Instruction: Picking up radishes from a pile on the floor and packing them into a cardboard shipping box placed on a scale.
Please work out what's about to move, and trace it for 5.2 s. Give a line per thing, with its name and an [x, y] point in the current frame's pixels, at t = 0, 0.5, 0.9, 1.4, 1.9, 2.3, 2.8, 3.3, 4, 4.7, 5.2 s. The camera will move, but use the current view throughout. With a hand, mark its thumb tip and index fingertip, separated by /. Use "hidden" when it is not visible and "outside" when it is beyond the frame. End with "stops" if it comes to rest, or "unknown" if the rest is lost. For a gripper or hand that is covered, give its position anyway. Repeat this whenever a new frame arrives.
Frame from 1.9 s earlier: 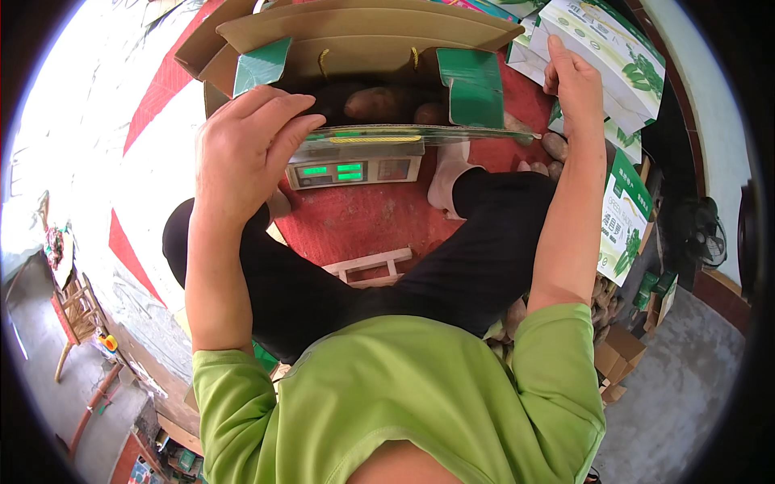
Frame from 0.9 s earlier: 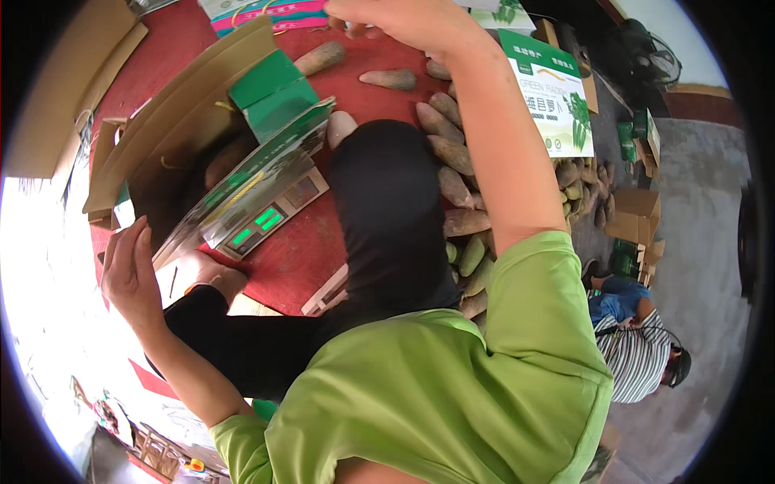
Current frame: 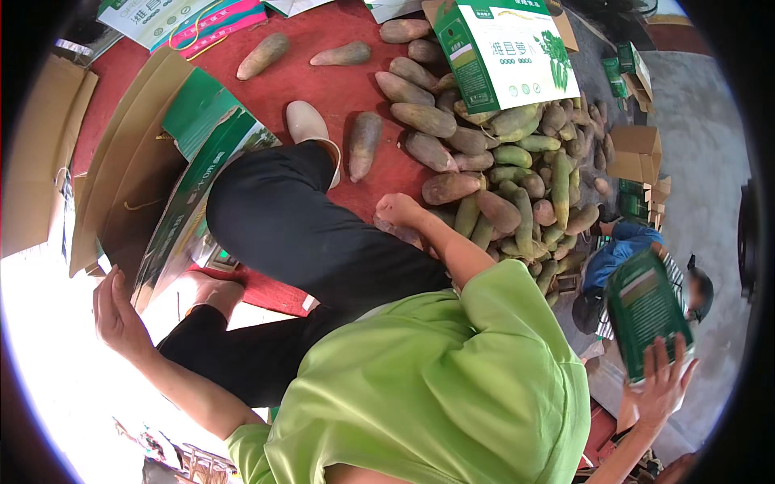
green and white cardboard radish box: [163, 175] [163, 175] [163, 175] [163, 175] [163, 175] [163, 175] [163, 175] [163, 175] [163, 193] [104, 279] [181, 431]
pale green radish: hidden hidden [473, 212] [463, 210] [418, 87] [88, 189] [141, 227] [131, 239] stops
left hand: [114, 278]/[116, 270] [120, 278]/[116, 271] [121, 276]/[115, 270] [150, 284]/[139, 280] [160, 303]/[141, 289] [157, 301]/[143, 290] [153, 295]/[144, 281] [158, 291]/[151, 282] [164, 280]/[161, 271] [123, 357]/[120, 358] [218, 469]/[218, 469]
right hand: [379, 213]/[378, 211] [483, 170]/[486, 169] [488, 175]/[484, 165] [459, 202]/[456, 180] [477, 91]/[476, 49] [149, 114]/[128, 60] [148, 205]/[138, 189] [114, 144]/[124, 120] [149, 102]/[142, 96] [44, 234]/[39, 232] [144, 404]/[140, 402]

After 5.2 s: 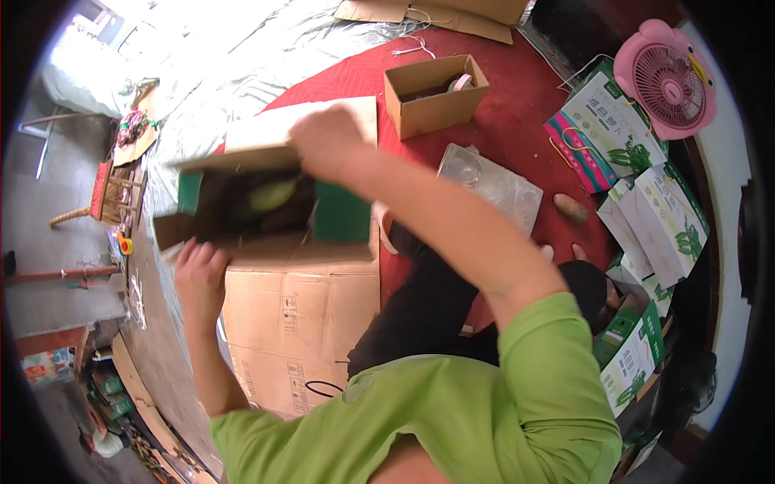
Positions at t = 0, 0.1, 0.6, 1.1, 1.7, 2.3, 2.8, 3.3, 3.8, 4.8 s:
green and white cardboard radish box: [269, 203] [249, 248] [268, 351] [314, 341] hidden hidden hidden hidden hidden hidden
green and white cardboard radish box: hidden hidden hidden [658, 371] [658, 371] [651, 370] [679, 372] [708, 337] [630, 178] [527, 185]
left hand: [224, 259]/[224, 259] [211, 297]/[213, 297] [240, 380]/[236, 373] [260, 274]/[258, 260] [493, 224]/[501, 215] [525, 242]/[534, 238] [526, 239]/[531, 237] [535, 217]/[542, 209] [513, 160]/[520, 140] [529, 201]/[536, 181]
right hand: [311, 154]/[307, 146] [282, 205]/[280, 198] [267, 325]/[267, 311] [445, 187]/[446, 169] [619, 360]/[619, 359] [627, 356]/[625, 368] [680, 388]/[678, 390] [704, 391]/[709, 387] [664, 250]/[672, 238] [587, 234]/[582, 226]

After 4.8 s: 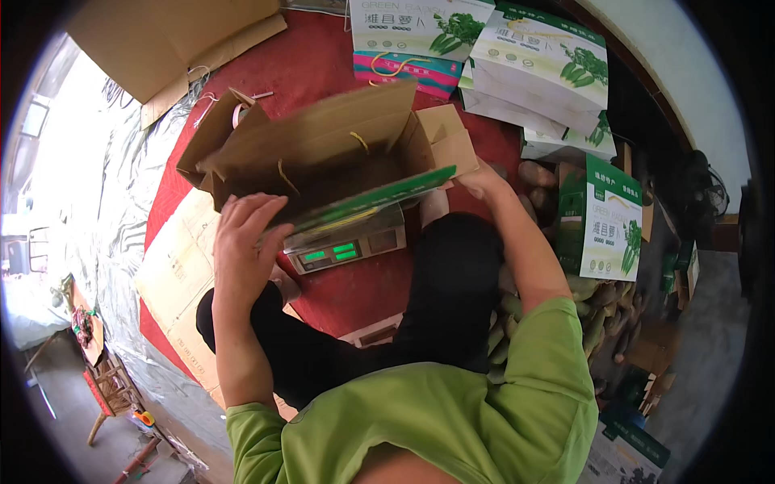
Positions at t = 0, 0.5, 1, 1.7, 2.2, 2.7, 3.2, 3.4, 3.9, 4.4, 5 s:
yellowish green radish: hidden hidden hidden [510, 332] [532, 299] [501, 122] [291, 190] [324, 206] hidden hidden [333, 191]
dark green radish: hidden hidden hidden [524, 308] [524, 308] [524, 308] [524, 308] [524, 308] [524, 308] [524, 308] [504, 303]
left hand: [283, 230]/[277, 203] [302, 242]/[308, 228] [294, 239]/[302, 228] [288, 237]/[294, 228] [301, 247]/[308, 236] [301, 248]/[307, 239] [300, 250]/[306, 241] [295, 255]/[305, 243] [296, 243]/[302, 236] [291, 242]/[297, 234] [299, 249]/[304, 240]
right hand: [437, 160]/[429, 153] [462, 180]/[455, 175] [497, 290]/[496, 288] [514, 342]/[527, 328] [520, 314]/[534, 299] [483, 173]/[497, 113] [329, 216]/[310, 179] [360, 221]/[339, 198] [476, 156]/[464, 127] [515, 301]/[520, 285] [505, 312]/[506, 297]

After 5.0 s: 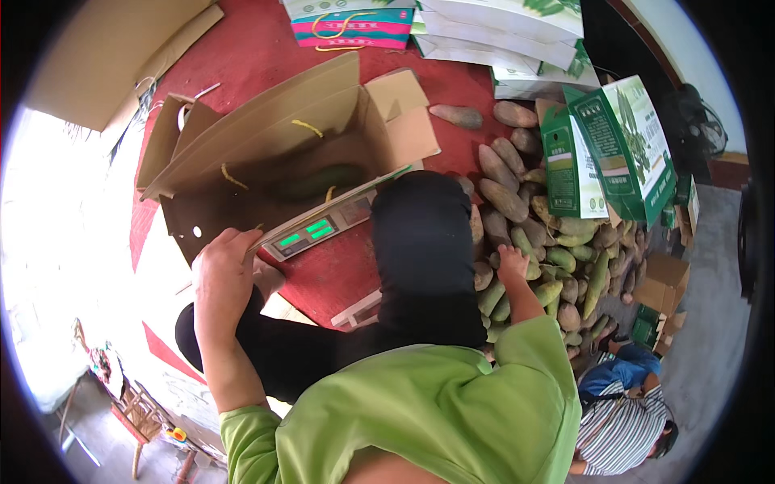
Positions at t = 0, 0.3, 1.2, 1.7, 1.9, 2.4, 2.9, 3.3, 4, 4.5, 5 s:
dark green radish: [499, 259] [523, 218] [223, 196] hidden hidden hidden [293, 187] stops
long green radish: [508, 300] [508, 300] [508, 300] [508, 300] [508, 300] [508, 300] [504, 302] [504, 284] [467, 82] [330, 169] [330, 169]
left hand: [251, 247]/[256, 235] [256, 244]/[259, 234] [259, 258]/[266, 249] [252, 256]/[260, 235] [249, 244]/[257, 230] [242, 240]/[248, 229] [251, 246]/[257, 233] [257, 255]/[263, 238] [257, 259]/[264, 239] [248, 246]/[257, 230] [240, 241]/[244, 228]
right hand: [503, 265]/[502, 250] [515, 226]/[525, 206] [264, 197]/[238, 175] [269, 132]/[252, 93] [484, 130]/[478, 103] [502, 286]/[510, 265] [496, 292]/[505, 272] [513, 287]/[521, 265] [570, 125]/[590, 78] [411, 101]/[417, 71] [521, 245]/[528, 238]

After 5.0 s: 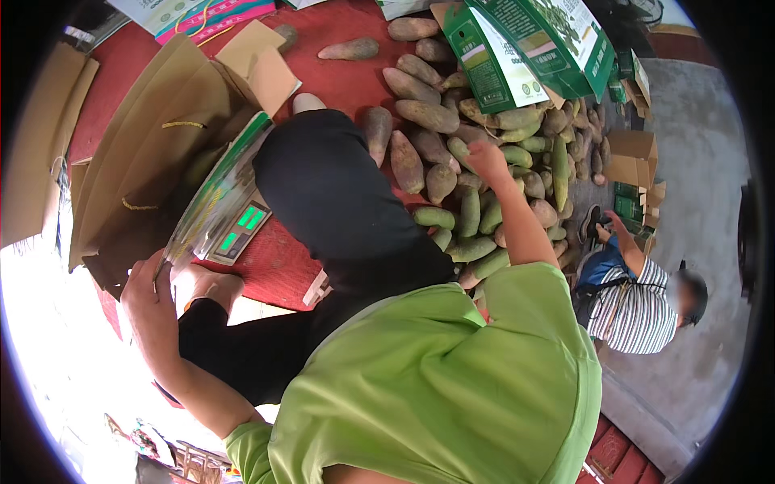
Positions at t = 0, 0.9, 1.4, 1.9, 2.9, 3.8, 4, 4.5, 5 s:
slender green radish: [463, 154] [465, 202] [452, 76] [114, 177] hidden [196, 209] stops
plump bright green radish: [492, 215] [492, 215] [492, 215] [492, 215] [492, 215] [474, 185] [473, 151] [278, 3] [144, 109]
left hand: [158, 273]/[157, 259] [175, 281]/[173, 261] [192, 284]/[177, 259] [177, 277]/[177, 266] [166, 263]/[164, 250] [174, 273]/[172, 260] stops
right hand: [460, 154]/[465, 145] [459, 217]/[474, 194] [451, 84]/[465, 44] [97, 218]/[53, 188] [457, 113]/[459, 98] [470, 181]/[484, 166] [472, 152]/[482, 131] [270, 51]/outside [127, 174]/[87, 113]

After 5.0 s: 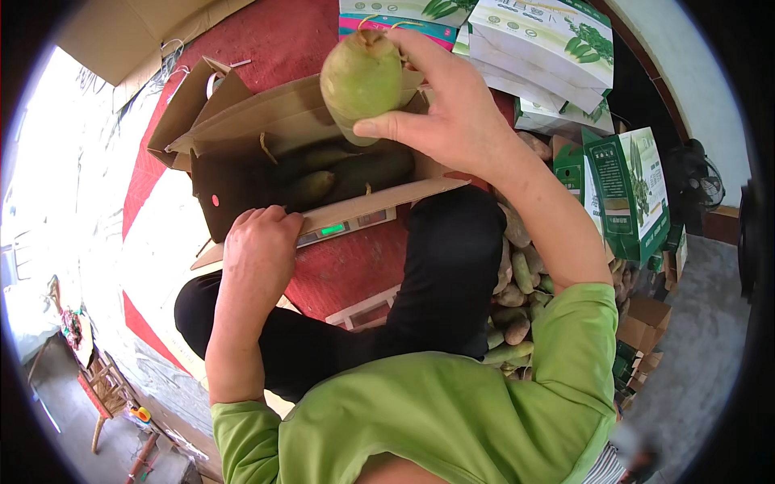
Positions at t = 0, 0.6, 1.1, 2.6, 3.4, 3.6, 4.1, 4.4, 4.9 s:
plump bright green radish: [362, 82] [359, 148] stops
brownish green radish: hidden hidden hidden [594, 157] [289, 167] stops
left hand: [291, 235]/[296, 220] [287, 234]/[294, 218] [285, 222]/[286, 211] [311, 235]/[302, 222] [297, 230]/[298, 214] [292, 224]/[290, 211] [264, 206]/[266, 195] [249, 204]/[253, 195] [311, 240]/[295, 222]
right hand: [366, 133]/[369, 48] [377, 134]/[379, 90] [538, 225]/[543, 216] [622, 187]/[648, 147] [387, 121]/[386, 77] [540, 170]/[541, 153] [503, 288]/[506, 286] [467, 313]/[473, 317] [466, 318]/[470, 313]

